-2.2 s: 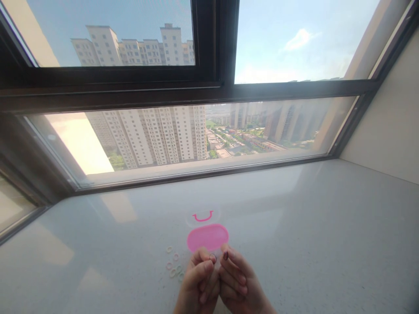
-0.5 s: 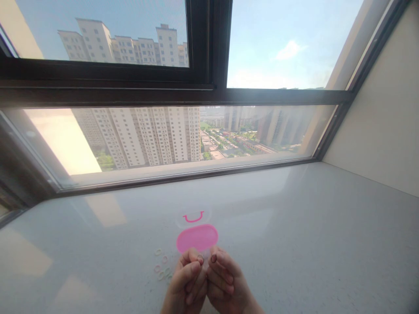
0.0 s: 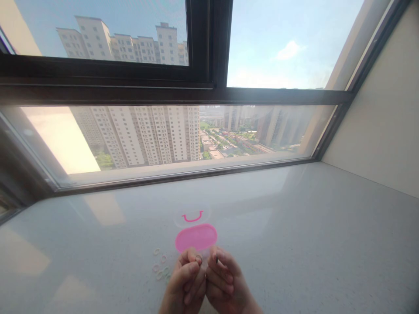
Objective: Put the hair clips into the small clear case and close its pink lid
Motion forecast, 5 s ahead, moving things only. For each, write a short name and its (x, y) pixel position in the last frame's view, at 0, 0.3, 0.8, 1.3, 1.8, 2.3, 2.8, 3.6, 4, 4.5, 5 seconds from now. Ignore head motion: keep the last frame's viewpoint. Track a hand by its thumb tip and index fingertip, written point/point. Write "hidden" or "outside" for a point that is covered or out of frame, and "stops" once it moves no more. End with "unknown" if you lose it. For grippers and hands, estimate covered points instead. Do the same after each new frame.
right hand: (219, 254)/(225, 270) (217, 253)/(222, 265) (217, 253)/(221, 265) (218, 252)/(220, 263) (218, 253)/(223, 264) (218, 252)/(225, 268) (216, 255)/(220, 263) stops

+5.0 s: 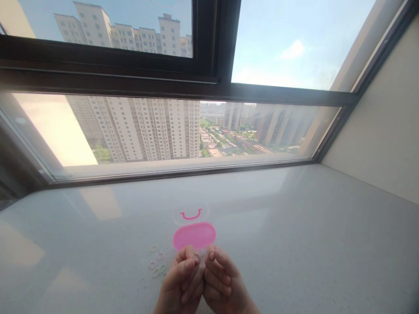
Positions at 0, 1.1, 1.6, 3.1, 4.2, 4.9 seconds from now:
small dark hair tie: (196, 258) (198, 258) (197, 258) (195, 262) (177, 251) (131, 232)
small black hair tie: (212, 256) (211, 258) (212, 263) (216, 267) (220, 253) (245, 225)
left hand: (194, 260)/(195, 264) (193, 260)/(196, 263) (192, 259)/(194, 264) (194, 263)/(192, 270) (175, 252)/(173, 255) (132, 233)/(127, 243)
right hand: (216, 253)/(217, 264) (215, 257)/(214, 264) (215, 259)/(213, 267) (218, 263)/(221, 273) (222, 248)/(222, 255) (247, 224)/(248, 229)

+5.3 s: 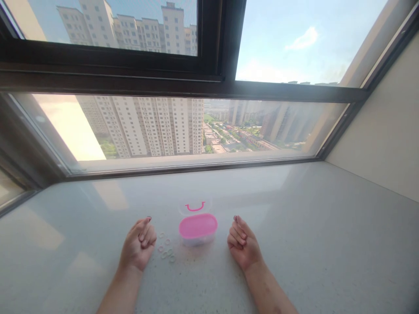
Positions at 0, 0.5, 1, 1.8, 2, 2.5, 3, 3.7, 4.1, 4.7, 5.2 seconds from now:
small dark hair tie: (149, 218) (175, 222) (187, 235) (201, 239) stops
small black hair tie: (236, 219) (220, 225) (214, 235) (212, 235) (211, 235) (210, 235) (210, 235) (207, 236) (207, 236) stops
left hand: (149, 219)/(145, 228) (175, 222)/(173, 227) (187, 234)/(187, 242) (201, 238)/(199, 247) (201, 239)/(199, 247) (201, 238)/(198, 247) (201, 237)/(200, 245) (201, 237)/(201, 243) stops
right hand: (239, 218)/(238, 222) (223, 223)/(223, 229) (216, 231)/(217, 238) (215, 232)/(217, 240) (213, 232)/(215, 240) (214, 232)/(214, 240) (213, 230)/(213, 237) (211, 231)/(211, 238) (211, 231)/(212, 239) (209, 232)/(208, 242) (208, 233)/(206, 242)

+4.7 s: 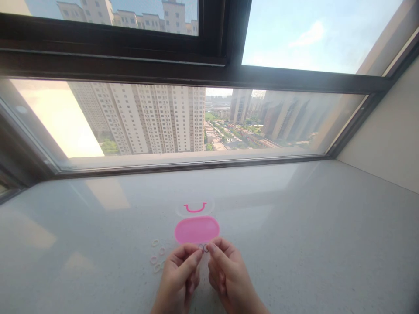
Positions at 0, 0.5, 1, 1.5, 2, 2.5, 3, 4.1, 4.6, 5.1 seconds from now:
left hand: (200, 248)/(200, 257) (202, 247)/(202, 253) (200, 248)/(201, 250) (202, 248)/(202, 250) (204, 250)/(204, 254) (206, 250)/(206, 256) (209, 252)/(209, 259) (207, 252)/(206, 254) (206, 251)/(206, 252) (204, 249)/(202, 253)

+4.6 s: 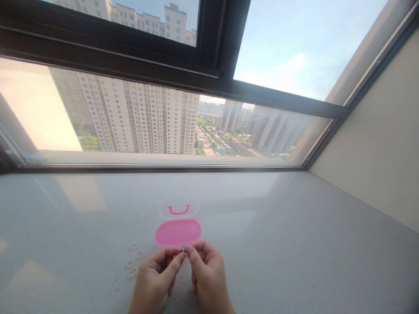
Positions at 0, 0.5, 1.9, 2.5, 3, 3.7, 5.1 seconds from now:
left hand: (186, 253)/(186, 256) (184, 251)/(181, 256) (180, 248)/(181, 250) (180, 248)/(181, 252) (186, 251)/(185, 257) (190, 255)/(190, 265) (182, 248)/(182, 252)

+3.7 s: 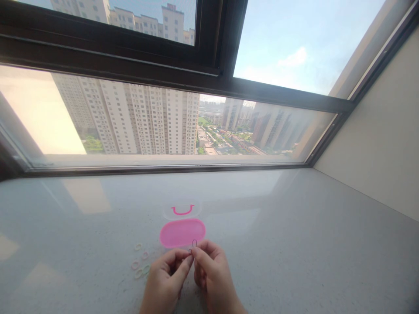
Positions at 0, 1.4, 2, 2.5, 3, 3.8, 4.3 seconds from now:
small dark hair tie: (190, 252) (184, 246) (185, 246) (185, 247) (185, 247) (188, 248) (188, 249)
left hand: (195, 255)/(195, 264) (187, 248)/(187, 252) (187, 249)/(187, 254) (187, 249)/(186, 255) (187, 250)/(185, 254) (188, 255)/(190, 255) (190, 255)/(193, 255)

